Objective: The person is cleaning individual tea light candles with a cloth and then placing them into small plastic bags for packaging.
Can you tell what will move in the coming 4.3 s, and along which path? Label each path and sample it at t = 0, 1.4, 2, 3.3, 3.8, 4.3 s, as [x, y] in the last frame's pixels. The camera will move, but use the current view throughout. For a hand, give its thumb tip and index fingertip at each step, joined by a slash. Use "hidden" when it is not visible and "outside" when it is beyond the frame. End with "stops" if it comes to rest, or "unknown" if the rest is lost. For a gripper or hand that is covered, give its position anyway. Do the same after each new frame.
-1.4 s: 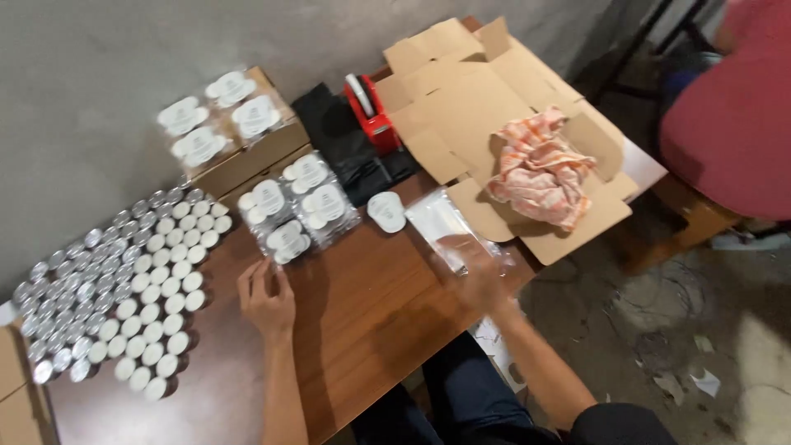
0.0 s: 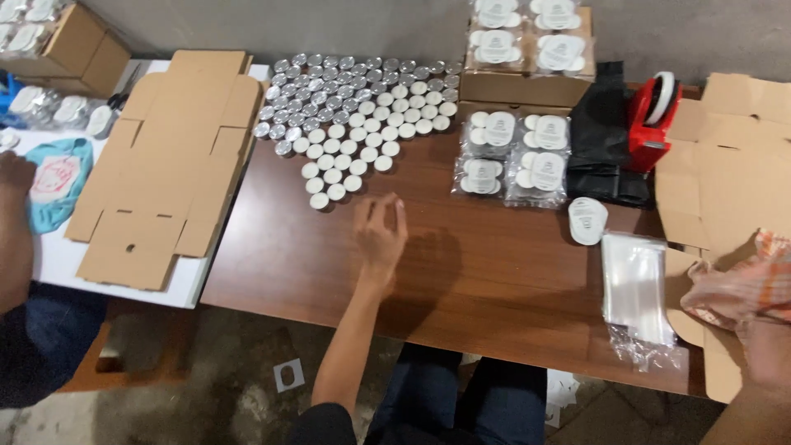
orange and white checked cloth: [745, 287] [722, 288] [711, 281] [699, 282] stops
white tea light candle: [383, 163] [494, 208] [488, 216] [496, 227] stops
left hand: [400, 202]/[396, 197] [497, 219]/[492, 197] [488, 225]/[485, 207] [500, 233]/[495, 215] stops
right hand: outside/[778, 257] [518, 211]/[512, 202] [509, 233]/[500, 211] [508, 232]/[504, 216] [506, 235]/[502, 219] [512, 234]/[505, 221]

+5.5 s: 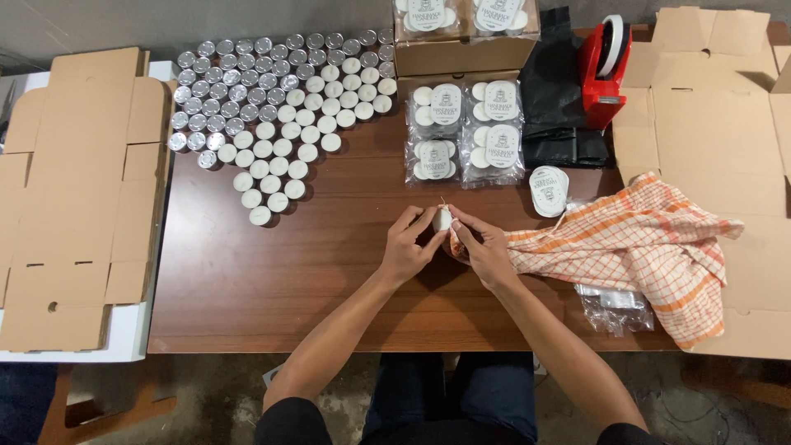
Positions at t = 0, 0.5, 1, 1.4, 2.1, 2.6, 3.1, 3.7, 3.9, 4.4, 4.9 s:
right hand: [455, 219]/[453, 203] [456, 225]/[452, 211] [454, 224]/[454, 216] [452, 226]/[450, 212] [460, 234]/[455, 213] [462, 228]/[458, 218] [457, 235]/[454, 214] stops

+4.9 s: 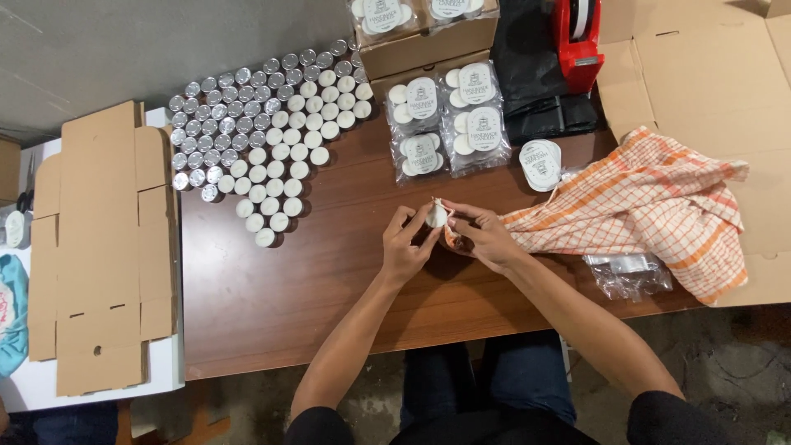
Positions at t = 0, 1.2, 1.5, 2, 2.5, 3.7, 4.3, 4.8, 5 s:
orange and white checked cloth: [655, 206] [648, 212] [641, 215] [648, 214] [655, 214] stops
white tea light candle: [319, 156] [319, 156] [319, 156] [322, 157] [438, 198] [445, 213] [451, 216] [442, 213] [445, 213]
left hand: [439, 224]/[432, 205] [445, 227]/[432, 201] [385, 190]/[353, 175] [334, 160]/[314, 163] [446, 209]/[429, 185] [448, 226]/[440, 204] [453, 229]/[446, 206] [447, 226]/[440, 203] [446, 224]/[439, 203]
right hand: [445, 221]/[442, 205] [479, 199]/[479, 187] [484, 194]/[485, 183] [482, 197]/[481, 185] [473, 197]/[464, 180] [459, 219]/[455, 203] [467, 207]/[459, 205] [457, 218]/[454, 212] [456, 217]/[455, 206]

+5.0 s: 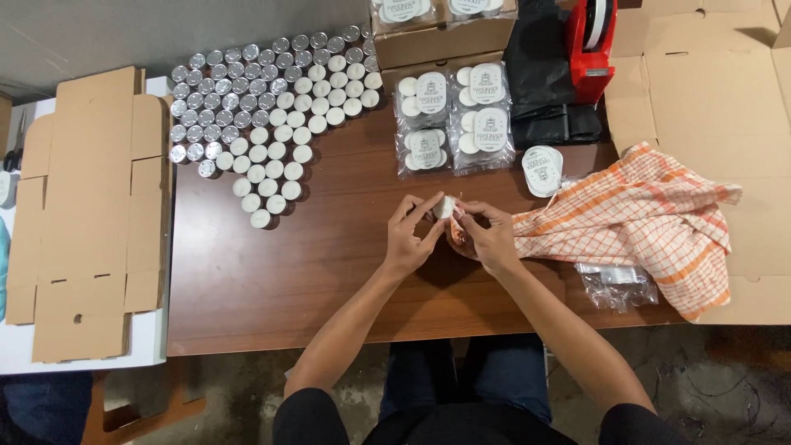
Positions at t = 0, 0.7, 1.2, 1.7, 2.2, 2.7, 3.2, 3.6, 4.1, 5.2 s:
orange and white checked cloth: [653, 221] [651, 218] [651, 220] [652, 221] [651, 221] [651, 221] [651, 218] [652, 219] [637, 222] [622, 222]
white tea light candle: [445, 206] [444, 207] [447, 211] [449, 213] [447, 211] [449, 216] [443, 210] [443, 209] [408, 193] [429, 216]
left hand: [445, 217]/[440, 196] [446, 219]/[439, 200] [452, 222]/[444, 201] [452, 224]/[445, 201] [450, 223]/[444, 201] [452, 225]/[446, 203] [445, 220]/[440, 198] [445, 219]/[438, 195] [414, 200]/[409, 175] [317, 163]/[296, 156]
right hand: [455, 211]/[455, 200] [457, 211]/[448, 192] [462, 213]/[456, 200] [462, 214]/[456, 200] [459, 218]/[456, 201] [464, 213]/[459, 203] [456, 219]/[454, 206] [460, 212]/[457, 203] [501, 185]/[502, 177] [518, 177]/[521, 172]

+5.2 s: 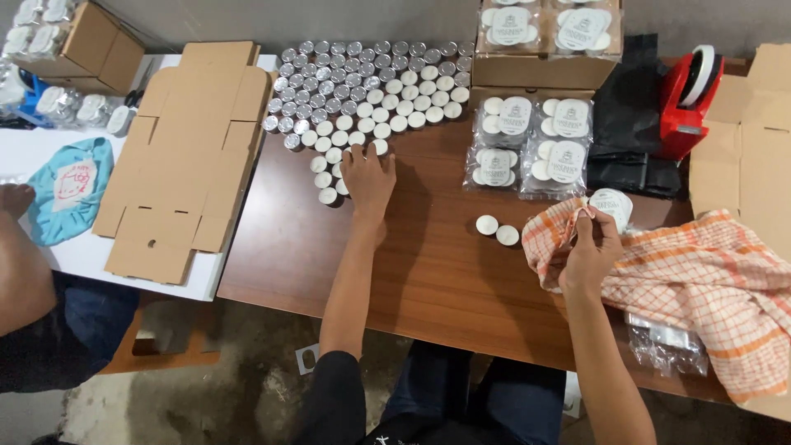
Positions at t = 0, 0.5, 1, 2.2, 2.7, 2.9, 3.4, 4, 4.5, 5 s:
orange and white checked cloth: [686, 282] [696, 284] [713, 292] stops
white tea light candle: [379, 147] [399, 153] [518, 218] [511, 226] [511, 223] [511, 225] stops
left hand: [391, 158]/[375, 147] [409, 161]/[394, 150] [514, 233]/[515, 207] [510, 237]/[509, 213] [506, 236]/[504, 214] [508, 235]/[504, 215] [512, 241]/[508, 219] [514, 244]/[511, 222] [505, 236]/[505, 215] [510, 239]/[508, 218]
right hand: [584, 214]/[588, 209] [575, 218]/[579, 210] [520, 232]/[523, 210] [518, 236]/[519, 227] [519, 233]/[519, 220] [518, 233]/[518, 220] [526, 232]/[522, 222] [524, 235]/[521, 224] [514, 237]/[518, 218] [524, 232]/[523, 218]

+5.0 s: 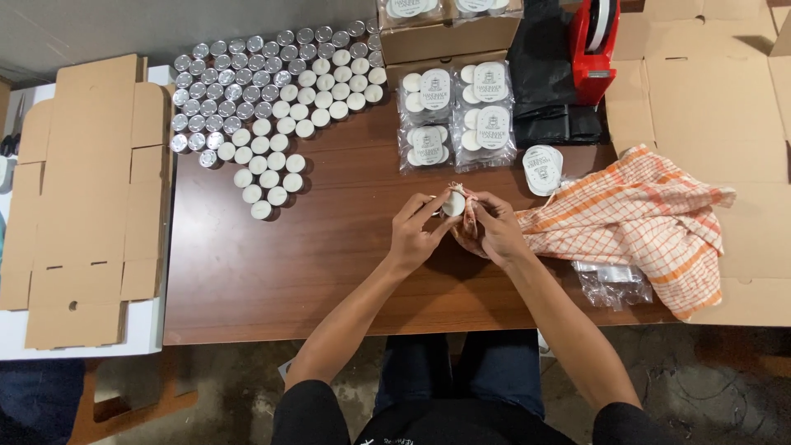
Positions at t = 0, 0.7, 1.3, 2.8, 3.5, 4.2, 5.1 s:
orange and white checked cloth: [648, 221] [635, 224] [630, 224] [636, 228] [647, 224] stops
white tea light candle: [454, 204] [402, 193] [411, 200] hidden [409, 200] stops
white tea light candle: [295, 163] [295, 163] [295, 163] [445, 193] [451, 202] stops
left hand: [455, 213]/[448, 193] [404, 206]/[402, 184] [409, 211]/[401, 179] [448, 207]/[438, 181] [456, 213]/[447, 193] [457, 217]/[450, 196] [453, 213]/[446, 191]
right hand: [468, 203]/[463, 189] [522, 181]/[525, 171] [523, 180]/[527, 171] [485, 198]/[485, 181] [464, 210]/[460, 196] [470, 205]/[465, 193] [464, 213]/[463, 205]

